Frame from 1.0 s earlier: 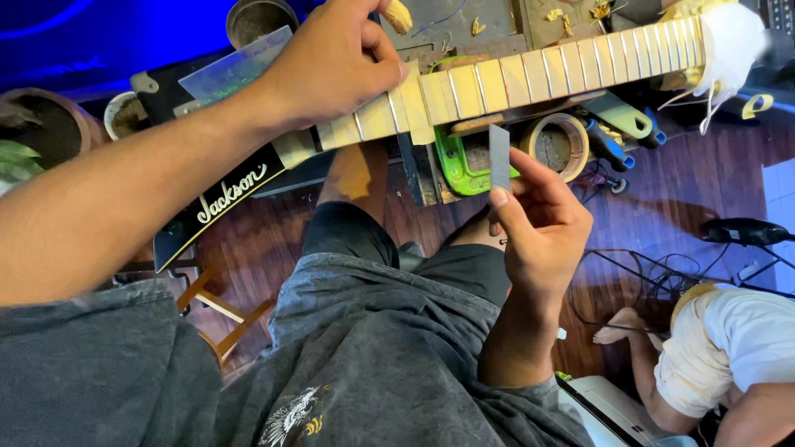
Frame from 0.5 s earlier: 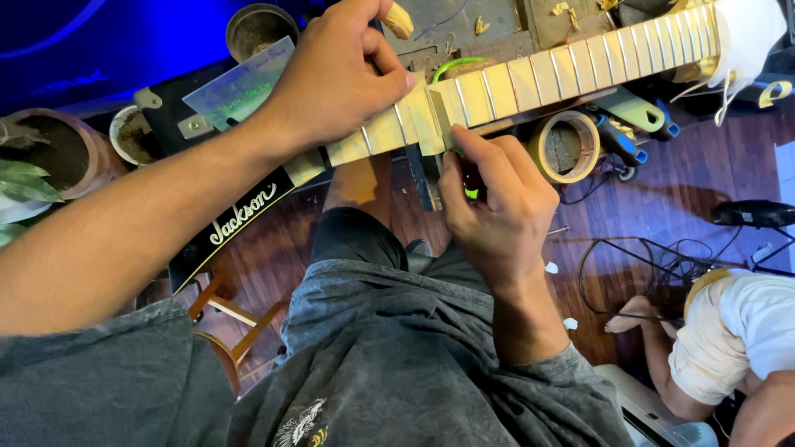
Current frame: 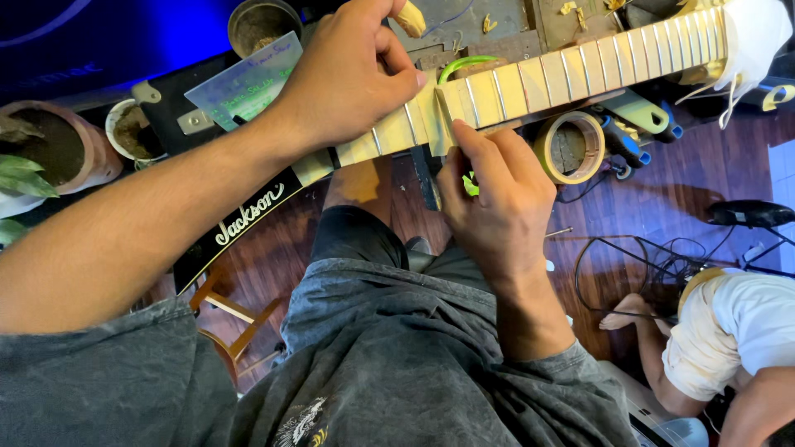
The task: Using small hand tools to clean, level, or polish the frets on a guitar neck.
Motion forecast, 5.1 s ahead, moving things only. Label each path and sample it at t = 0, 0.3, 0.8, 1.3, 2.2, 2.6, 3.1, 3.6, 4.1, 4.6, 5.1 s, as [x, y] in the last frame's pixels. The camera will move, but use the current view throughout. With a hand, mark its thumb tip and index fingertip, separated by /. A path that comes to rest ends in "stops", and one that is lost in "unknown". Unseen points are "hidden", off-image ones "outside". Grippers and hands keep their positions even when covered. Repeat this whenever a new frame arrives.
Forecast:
small flat metal blade: [445, 115] [441, 112] [442, 122] [448, 140] [477, 155] [447, 118] [445, 118] [445, 117] [443, 126] [452, 183] [499, 213]
crumpled wad of masking tape: [409, 19] [410, 20] [406, 21] [409, 24] [409, 24] [408, 21] [409, 22] [411, 25] [408, 24] [409, 25] [469, 30]
left hand: [420, 76]/[409, 36] [417, 79]/[412, 39] [416, 79]/[408, 38] [418, 74]/[400, 87] [418, 73]/[403, 90] [417, 75]/[400, 81] [416, 76]/[398, 88] [420, 75]/[396, 104] [418, 73]/[400, 97] [423, 76]/[401, 96] [426, 144]/[453, 50]
right hand: [461, 144]/[456, 126] [460, 147]/[446, 130] [464, 157]/[448, 139] [468, 172]/[456, 159] [490, 183]/[490, 168] [465, 143]/[459, 128] [460, 142]/[452, 125] [460, 141]/[454, 125] [459, 155]/[449, 134] [469, 211]/[465, 192] [514, 230]/[508, 215]

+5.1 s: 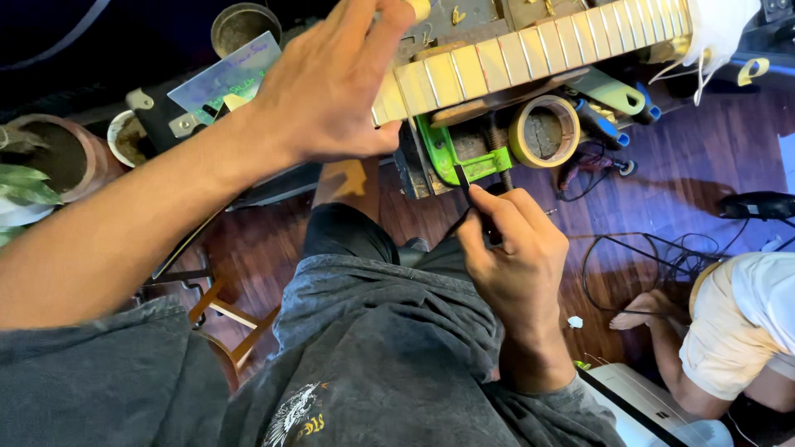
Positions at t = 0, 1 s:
small flat metal blade: [465, 189] [532, 187]
right hand: [480, 205]/[473, 190] [536, 204]/[540, 189]

